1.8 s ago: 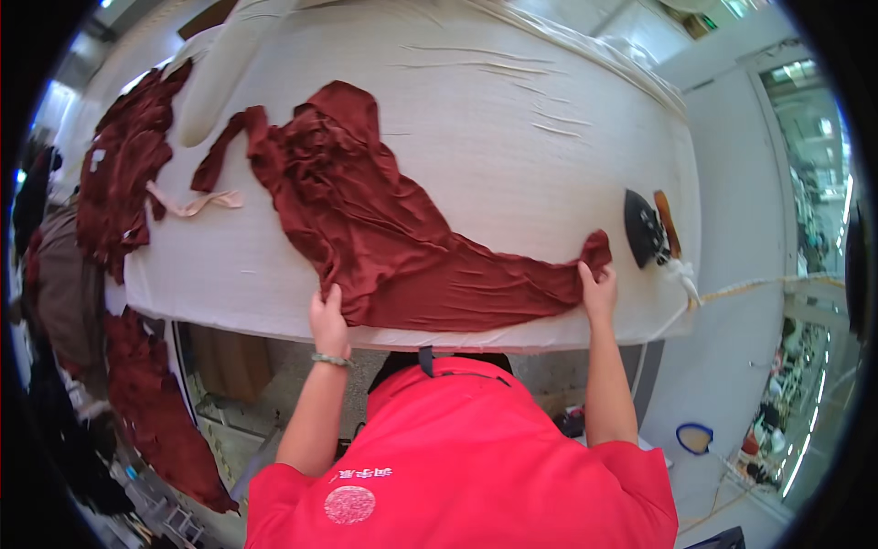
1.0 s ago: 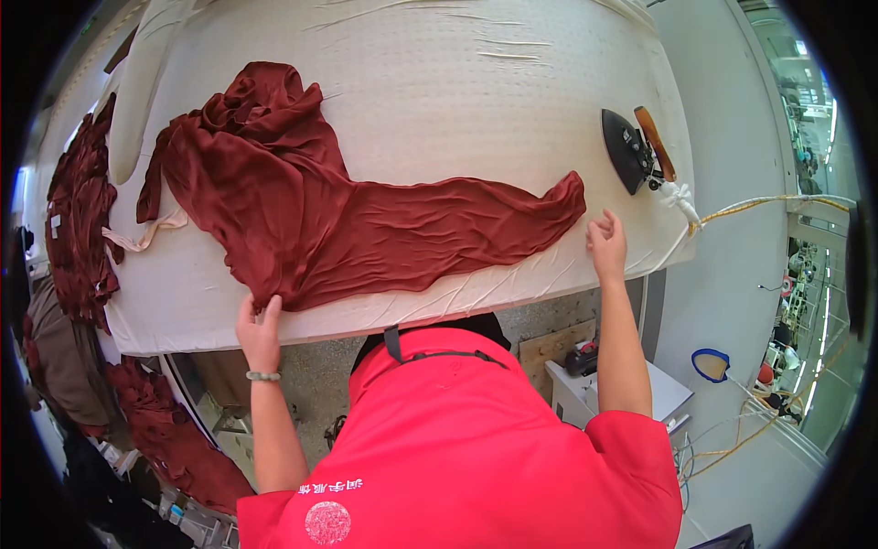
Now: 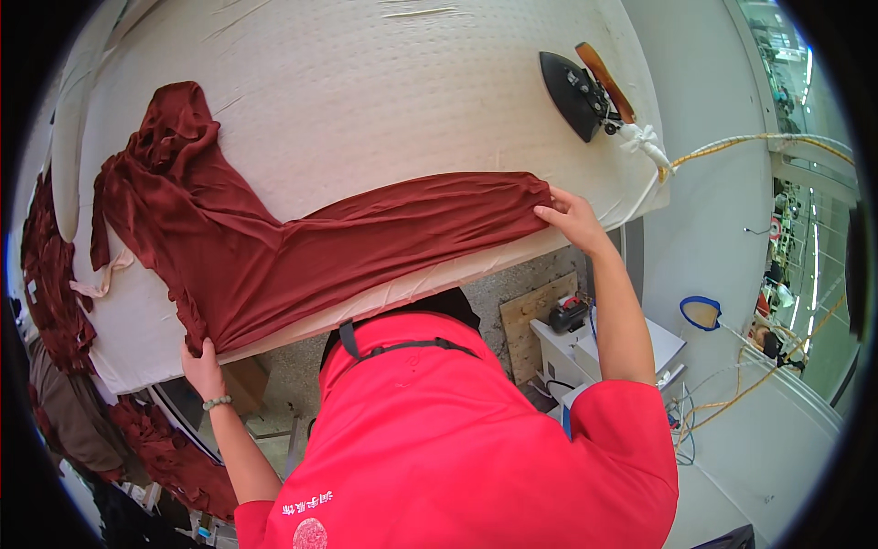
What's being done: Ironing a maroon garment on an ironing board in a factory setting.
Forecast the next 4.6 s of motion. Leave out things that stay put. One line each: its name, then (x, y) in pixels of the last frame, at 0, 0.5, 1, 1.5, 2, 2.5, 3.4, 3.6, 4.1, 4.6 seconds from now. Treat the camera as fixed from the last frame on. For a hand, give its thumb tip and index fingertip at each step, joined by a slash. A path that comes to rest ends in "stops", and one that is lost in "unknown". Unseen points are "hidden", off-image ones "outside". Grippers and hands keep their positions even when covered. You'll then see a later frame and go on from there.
maroon long-sleeved blouse: (240, 247) (220, 221) (205, 215) (210, 218) (215, 214) (244, 231) (256, 238) (262, 229) (268, 223) (257, 233)
left hand: (202, 333)/(192, 326) (286, 225)/(284, 216) (274, 240)/(270, 232) (284, 206)/(281, 198) (288, 201)/(280, 199) (458, 221)/(460, 200) (531, 198)/(531, 170) (528, 199)/(530, 169) (514, 196)/(521, 167) (526, 198)/(526, 173)
right hand: (540, 205)/(536, 190) (532, 190)/(533, 185) (553, 207)/(559, 204) (543, 170)/(543, 168) (538, 164)/(542, 161) (530, 163)/(535, 160) (528, 159)/(533, 155) (537, 168)/(534, 160) (532, 165)/(530, 159) (522, 162)/(524, 159)

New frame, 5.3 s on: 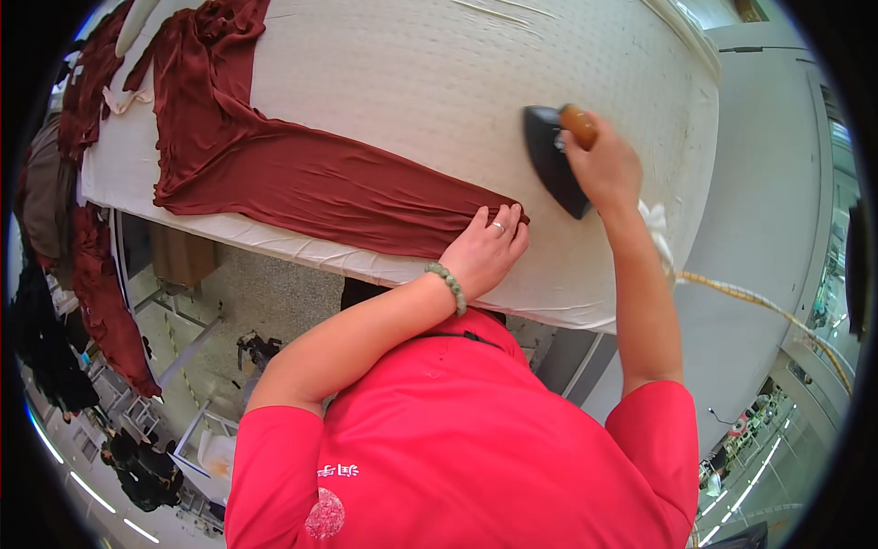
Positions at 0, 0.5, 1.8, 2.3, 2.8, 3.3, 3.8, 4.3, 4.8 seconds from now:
maroon long-sleeved blouse: (233, 137) (236, 146) (239, 79) (267, 126) (223, 132) (223, 132) (200, 111) (306, 367) (371, 295)
black steam iron with wooden handle: (562, 155) (487, 163) (388, 105) (385, 119) (275, 213) (300, 220) (578, 165) (631, 179) (631, 179)
left hand: (510, 250)/(521, 223) (509, 253)/(517, 226) (331, 87)/(325, 82) (182, 200)/(178, 200) (149, 178)/(154, 180) (129, 181)/(132, 175) (142, 135)/(153, 133) outside (222, 438)/(226, 416)
right hand: (574, 138)/(597, 126) (500, 184)/(487, 138) (386, 117)/(403, 93) (385, 119)/(410, 82) (290, 224)/(295, 182) (321, 249)/(324, 195) (580, 152)/(602, 142) (609, 77)/(625, 67) (354, 152)/(358, 103)

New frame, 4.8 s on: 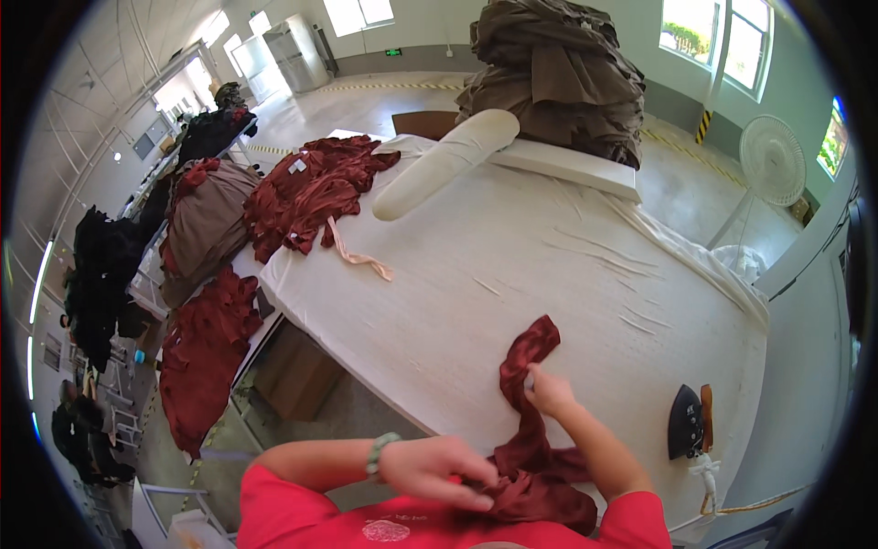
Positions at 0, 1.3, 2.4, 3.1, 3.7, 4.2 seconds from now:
maroon long-sleeved blouse: (535, 474) (442, 330) (434, 336) (438, 332) (434, 327) (481, 361)
left hand: (478, 499)/(478, 492) (396, 368)/(398, 353) (359, 275)/(370, 274) (358, 317)/(362, 324) (393, 323)/(399, 322) (416, 345)/(423, 350)
right hand: (520, 396)/(531, 365) (630, 462)/(631, 462) (581, 452)/(581, 462) (621, 466)/(621, 471) (582, 492)/(597, 487) (663, 496)/(664, 494)

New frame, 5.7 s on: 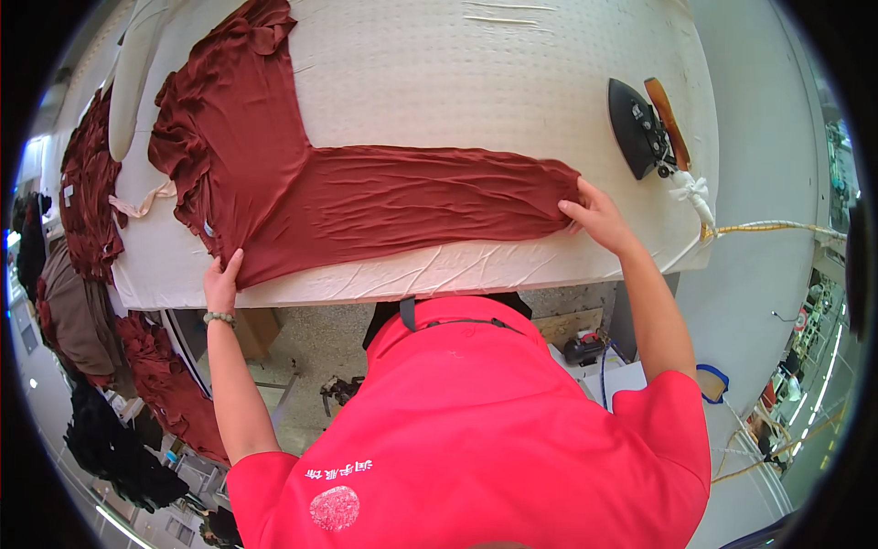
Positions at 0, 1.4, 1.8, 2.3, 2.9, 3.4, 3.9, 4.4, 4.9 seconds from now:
maroon long-sleeved blouse: (268, 178) (267, 153) (259, 151) (261, 148) (273, 137) (274, 139) (288, 181) (303, 191) (313, 196)
left hand: (238, 252)/(240, 255) (326, 189)/(323, 180) (328, 178)/(320, 174) (327, 165)/(318, 166) (329, 169)/(320, 168) (331, 161)/(321, 163) (395, 173)/(403, 156) (530, 215)/(534, 182) (575, 223)/(585, 190)
right hand: (565, 197)/(556, 186) (569, 211)/(575, 208) (578, 191)/(586, 190) (578, 185)/(584, 182) (573, 223)/(575, 227) (579, 183)/(586, 185) (576, 177)/(584, 179) (574, 177)/(581, 178) (604, 158)/(611, 147)

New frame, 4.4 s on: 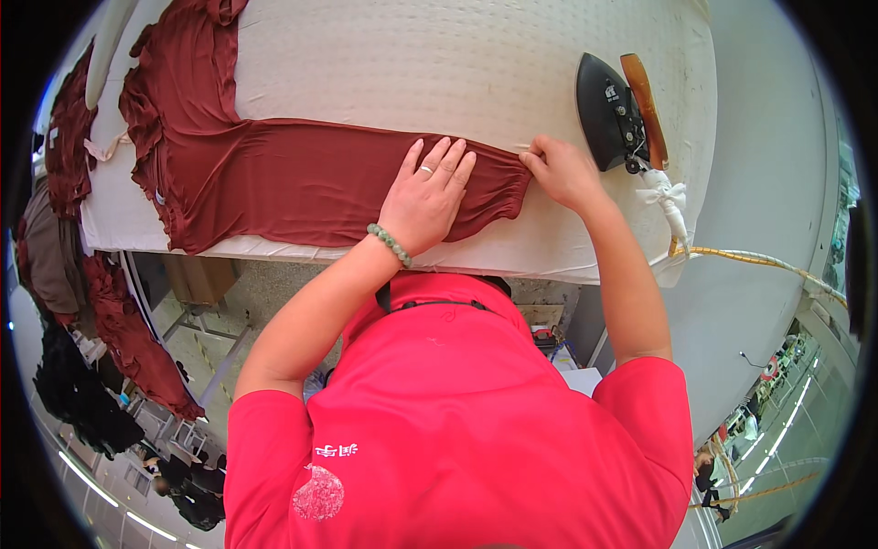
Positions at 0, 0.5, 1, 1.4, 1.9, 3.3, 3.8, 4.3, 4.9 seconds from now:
maroon long-sleeved blouse: (219, 144) (229, 150) (237, 151) (243, 158) (247, 171) (230, 142) (214, 133) (203, 143) (205, 149)
black steam iron with wooden handle: (615, 113) (615, 113) (537, 111) (510, 120) (508, 127) (420, 45) (289, 117) (261, 109) (493, 43)
left hand: (460, 190)/(470, 154) (517, 208)/(533, 172) (521, 208)/(535, 176) (524, 211)/(538, 180) (265, 108)/(262, 100) (155, 220)/(153, 218) (167, 236)/(168, 252) (156, 238)/(162, 252) (135, 237)/(142, 235)
right hand: (525, 156)/(536, 159) (562, 139)/(573, 128) (564, 100)/(568, 68) (541, 121)/(516, 86) (545, 133)/(517, 98) (408, 19)/(439, 1) (277, 126)/(295, 89) (240, 137)/(250, 104) (451, 40)/(494, 16)

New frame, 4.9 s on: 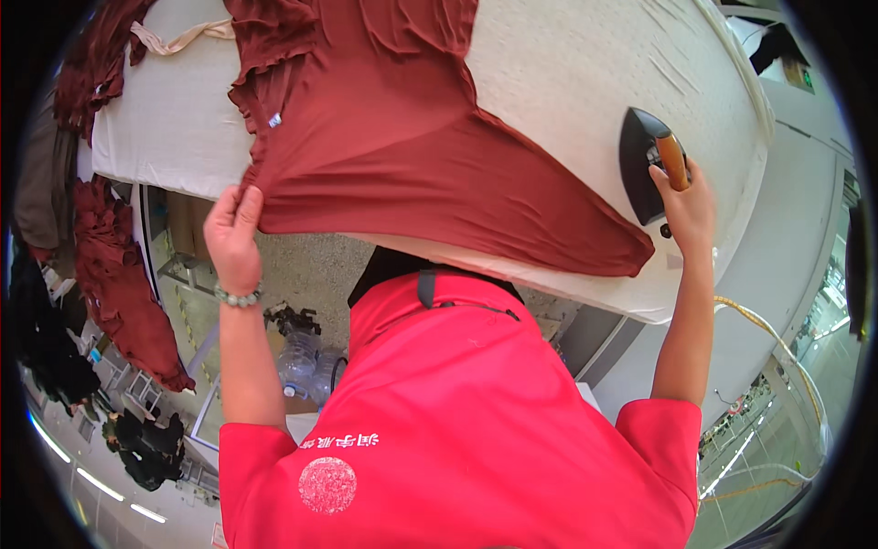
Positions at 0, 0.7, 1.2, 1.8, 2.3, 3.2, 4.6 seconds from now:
maroon long-sleeved blouse: (391, 124) (370, 105) (371, 68) (387, 89) (447, 131) (429, 115) (371, 86)
black steam iron with wooden handle: (653, 165) (596, 218) (621, 149) (664, 181) (664, 181) (659, 185) (369, 150)
left hand: (253, 190)/(261, 189) (238, 172)/(247, 159) (256, 185)/(263, 191) (229, 118)/(240, 93) (404, 264)/(394, 269) (281, 217)/(271, 207) (221, 200)/(229, 205)
right hand: (643, 161)/(664, 151) (596, 246)/(604, 224) (628, 148)/(638, 150) (620, 252)/(626, 243) (653, 281)/(649, 284) (672, 198)/(691, 192) (386, 159)/(393, 132)

